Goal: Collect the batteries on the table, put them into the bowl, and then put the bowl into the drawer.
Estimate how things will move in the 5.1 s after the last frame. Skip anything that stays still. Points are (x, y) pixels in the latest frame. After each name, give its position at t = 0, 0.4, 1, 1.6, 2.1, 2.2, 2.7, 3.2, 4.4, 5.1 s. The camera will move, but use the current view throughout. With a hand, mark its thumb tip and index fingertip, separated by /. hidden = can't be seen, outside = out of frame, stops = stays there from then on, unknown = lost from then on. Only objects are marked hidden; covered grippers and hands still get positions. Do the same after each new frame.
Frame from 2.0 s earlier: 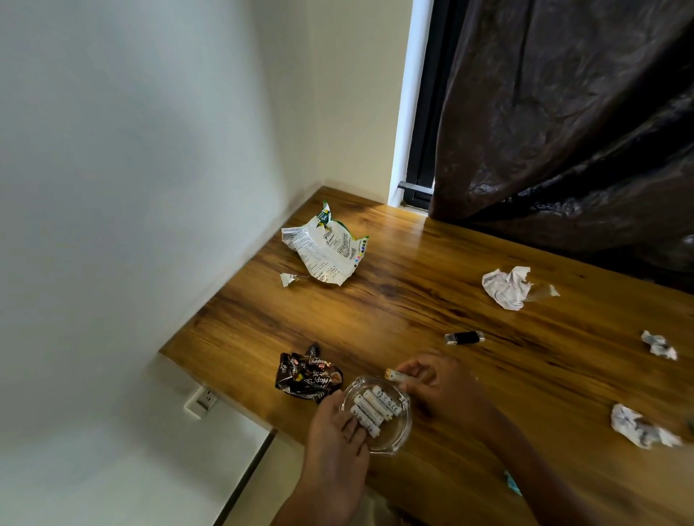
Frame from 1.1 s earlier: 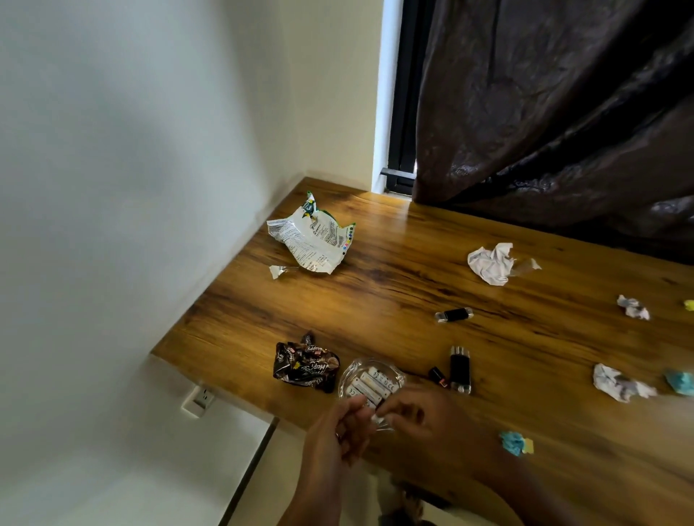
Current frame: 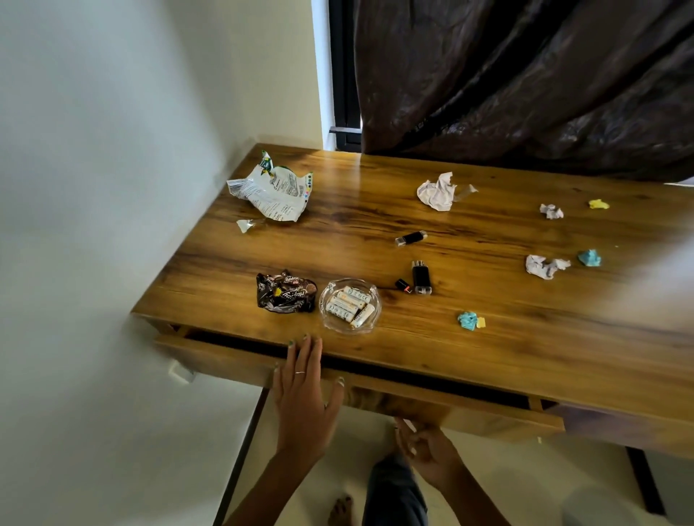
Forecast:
white battery: (363, 316) (363, 316) (380, 344) (401, 383) (453, 468) (452, 477) (462, 479) (466, 478) (488, 483) (488, 483)
glass bowl of batteries: (350, 306) (350, 306) (371, 334) (392, 364) (449, 446) (448, 455) (456, 456) (456, 455) (481, 459) (481, 459)
wooden drawer: (352, 388) (344, 398) (328, 417) stops

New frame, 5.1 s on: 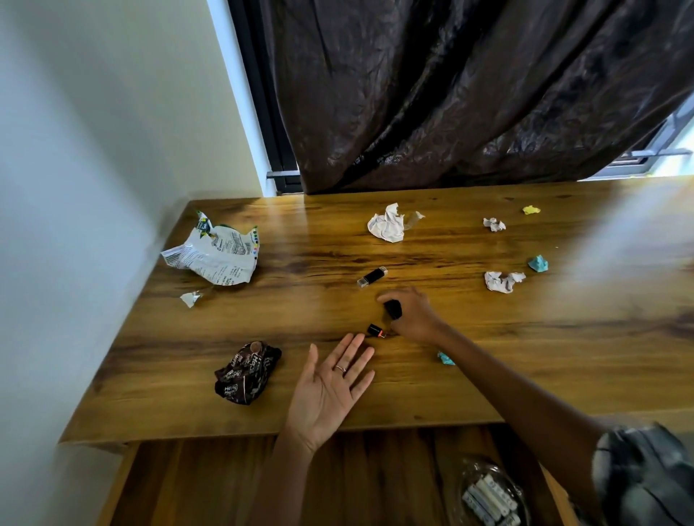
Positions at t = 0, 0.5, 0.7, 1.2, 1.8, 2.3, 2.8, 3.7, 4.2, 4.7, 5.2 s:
pair of black USB drives: (393, 309) (343, 381) (344, 380) (345, 378) (348, 400) (380, 491) (397, 516) (385, 522) (395, 522) outside outside
black USB drive: (372, 277) (372, 277) (367, 280) (367, 316) (357, 392) (390, 477) (396, 489) (405, 508) (405, 514) (404, 523) outside
small black and red USB drive: (376, 331) (376, 331) (376, 331) (381, 336) (386, 341) (406, 418) (443, 520) hidden hidden hidden hidden
left hand: (317, 346)/(353, 342) (323, 345)/(351, 338) (324, 342)/(350, 335) (325, 342)/(354, 333) (343, 368)/(355, 349) (391, 448)/(402, 429) (408, 497)/(416, 483) (377, 502)/(377, 478) (387, 500)/(396, 467) (388, 499)/(399, 478) (389, 486)/(396, 466)
right hand: (388, 323)/(377, 298) (337, 350)/(331, 347) (363, 284)/(356, 268) (360, 317)/(360, 310) (379, 338)/(374, 327) (400, 418)/(395, 407) outside/(427, 524) (425, 525)/(407, 480) (420, 525)/(404, 487) (424, 517)/(410, 495) (414, 517)/(406, 507)

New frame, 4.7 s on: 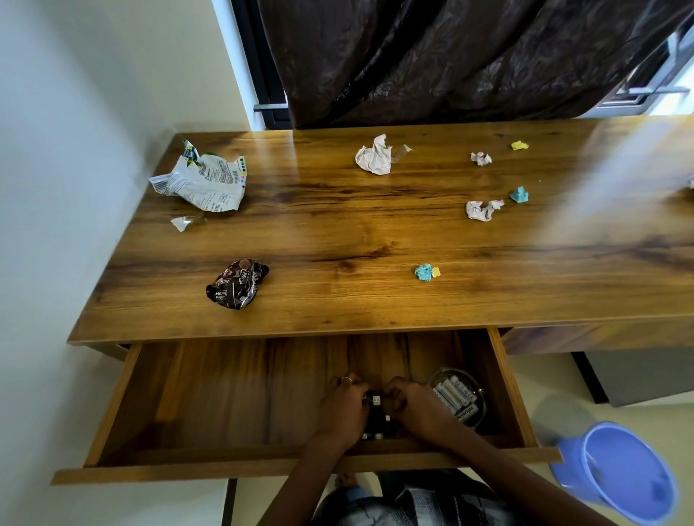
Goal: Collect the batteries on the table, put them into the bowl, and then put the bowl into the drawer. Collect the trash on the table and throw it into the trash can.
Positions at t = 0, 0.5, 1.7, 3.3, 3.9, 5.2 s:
wooden drawer: (304, 408) (304, 408) (318, 368) hidden hidden hidden
green and white snack packet: (204, 181) (204, 181) (204, 181) (204, 181) (204, 181) (145, 205)
left hand: (365, 393)/(376, 378) (365, 378)/(372, 365) (381, 374)/(347, 311) (262, 273)/(274, 244) (161, 212)/(161, 193) (165, 213)/(132, 169)
right hand: (395, 406)/(385, 391) (386, 403)/(380, 397) (352, 382)/(364, 316) (317, 266)/(314, 259) (226, 192)/(247, 178) (134, 209)/(131, 196)

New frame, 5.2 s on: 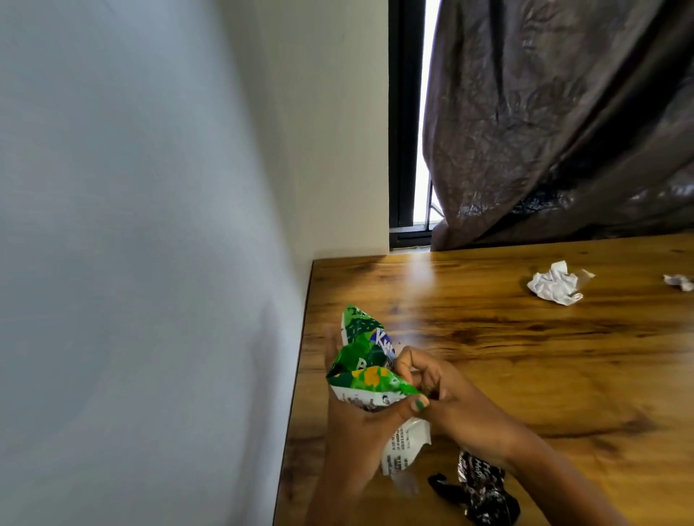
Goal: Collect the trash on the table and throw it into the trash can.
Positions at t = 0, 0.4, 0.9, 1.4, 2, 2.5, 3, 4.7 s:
green and white snack packet: (374, 380) (358, 384) (333, 403) (366, 415) (393, 413) (451, 455) hidden hidden
dark brown wrapper: (483, 490) (483, 490) (497, 489) (446, 401) (408, 440) (482, 459) hidden hidden
left hand: (429, 405)/(368, 339) (363, 374)/(350, 373) (333, 395)/(322, 399) (369, 404)/(359, 410) (401, 402)/(432, 401) (495, 468)/(496, 459) unknown
right hand: (404, 405)/(410, 393) (391, 396)/(383, 376) (476, 505)/(450, 415) (443, 376)/(436, 368) (417, 417)/(404, 410) (487, 487)/(465, 431) unknown

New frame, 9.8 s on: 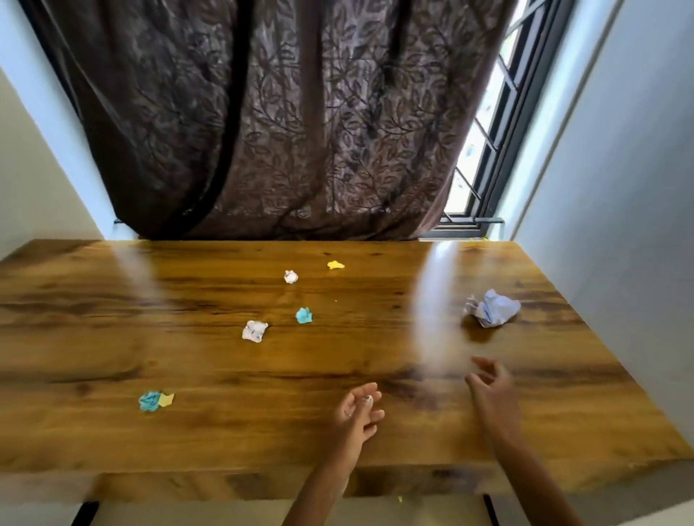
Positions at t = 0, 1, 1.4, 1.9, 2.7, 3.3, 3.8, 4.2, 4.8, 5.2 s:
large crumpled bluish-white paper: (493, 309) (306, 342) (248, 325) (264, 309) (237, 301) (234, 298) (223, 298) (248, 330) (279, 375) (437, 514)
yellow paper scrap: (335, 265) (335, 265) (335, 265) (287, 258) (239, 290) (233, 287) (228, 284) (251, 317) hidden hidden
small crumpled white paper: (291, 277) (291, 277) (291, 277) (291, 277) (286, 283) (234, 276) hidden hidden hidden hidden
left hand: (370, 398)/(379, 391) (307, 321)/(322, 328) (241, 298)/(252, 298) (255, 277)/(271, 278) (234, 279)/(240, 271) (228, 275)/(242, 274) (220, 267)/(228, 271) (241, 307)/(249, 301) (240, 352)/(288, 353) (410, 508)/(465, 516)
right hand: (466, 376)/(470, 360) (294, 346)/(287, 323) (334, 264)/(327, 249) (286, 260)/(282, 253) (282, 275)/(274, 271) (235, 263)/(227, 262) (298, 351)/(288, 334) (279, 298)/(277, 289) (244, 380)/(273, 346) outside/(429, 511)

